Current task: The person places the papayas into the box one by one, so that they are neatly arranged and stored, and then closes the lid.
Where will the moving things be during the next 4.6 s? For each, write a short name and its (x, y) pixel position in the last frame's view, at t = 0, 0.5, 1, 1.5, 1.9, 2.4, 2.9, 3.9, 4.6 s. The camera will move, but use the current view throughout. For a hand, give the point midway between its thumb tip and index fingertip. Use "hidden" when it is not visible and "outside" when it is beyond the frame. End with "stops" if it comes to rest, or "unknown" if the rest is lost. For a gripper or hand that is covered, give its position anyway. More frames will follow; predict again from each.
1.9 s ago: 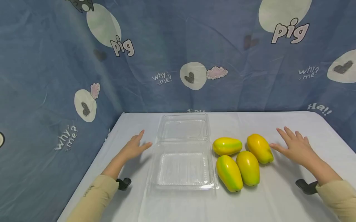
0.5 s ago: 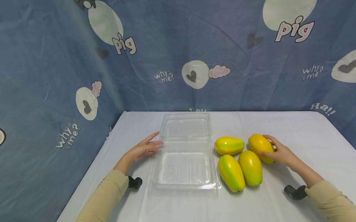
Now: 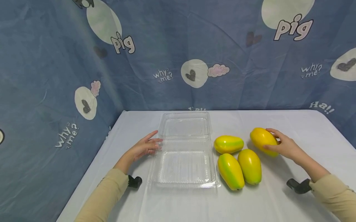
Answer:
yellow papaya: (264, 142) (253, 135) (234, 134) (218, 138) (213, 141) (205, 143) (198, 148) stops
right hand: (258, 137) (248, 131) (229, 131) (213, 135) (206, 139) (199, 140) (193, 145) (192, 148) (198, 143)

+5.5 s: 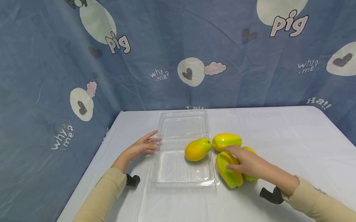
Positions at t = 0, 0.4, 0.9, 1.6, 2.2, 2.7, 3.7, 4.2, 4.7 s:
yellow papaya with green stripe: (229, 170) (228, 169) (226, 168) (228, 166) (231, 160) (224, 159) (205, 167) (202, 168) (201, 169)
right hand: (218, 157) (218, 163) (217, 169) (222, 167) (226, 160) (220, 161) (204, 166) (199, 166) (197, 166)

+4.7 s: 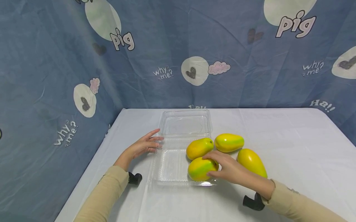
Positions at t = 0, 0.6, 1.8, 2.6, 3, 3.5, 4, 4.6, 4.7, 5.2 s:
yellow-green papaya: (253, 162) (253, 162) (252, 165) (252, 158) (253, 158) (252, 158) (255, 159) (255, 149) (252, 147) (233, 142)
right hand: (200, 166) (206, 161) (241, 161) (241, 161) (243, 160) (246, 159) (249, 157) (250, 147) (248, 145) (231, 140)

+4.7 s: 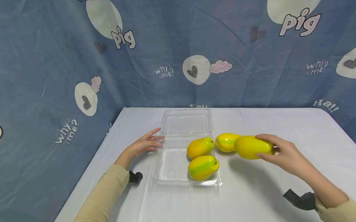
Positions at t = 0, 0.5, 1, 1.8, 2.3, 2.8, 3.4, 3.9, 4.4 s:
yellow-green papaya: (254, 147) (234, 143) (208, 147) (180, 161) (174, 167) (172, 169) stops
right hand: (250, 145) (232, 140) (207, 145) (176, 159) (168, 166) (164, 167) (168, 169) (188, 145) (224, 132)

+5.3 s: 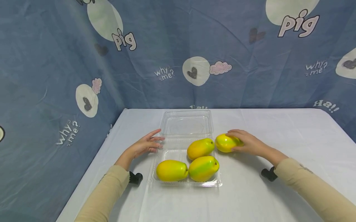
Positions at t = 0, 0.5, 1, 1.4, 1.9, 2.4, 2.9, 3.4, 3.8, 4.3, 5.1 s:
yellow papaya with green stripe: (229, 143) (228, 142) (229, 141) (228, 140) (228, 132) (220, 123) (204, 118) (184, 121) (172, 129) (172, 145) (173, 151)
right hand: (223, 142) (223, 141) (223, 141) (223, 139) (223, 131) (214, 122) (198, 116) (178, 119) (165, 127) (164, 142) (166, 148)

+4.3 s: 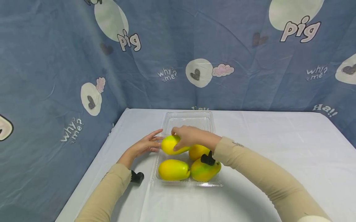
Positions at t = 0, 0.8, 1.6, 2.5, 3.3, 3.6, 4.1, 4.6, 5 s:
left hand: (157, 136) (158, 136) (151, 128) (158, 131) (155, 124) (153, 119) (147, 118) (144, 128) (143, 137)
right hand: (167, 142) (169, 148) (203, 117) (209, 127) (209, 117) (210, 111) (212, 110) (217, 124) (218, 137)

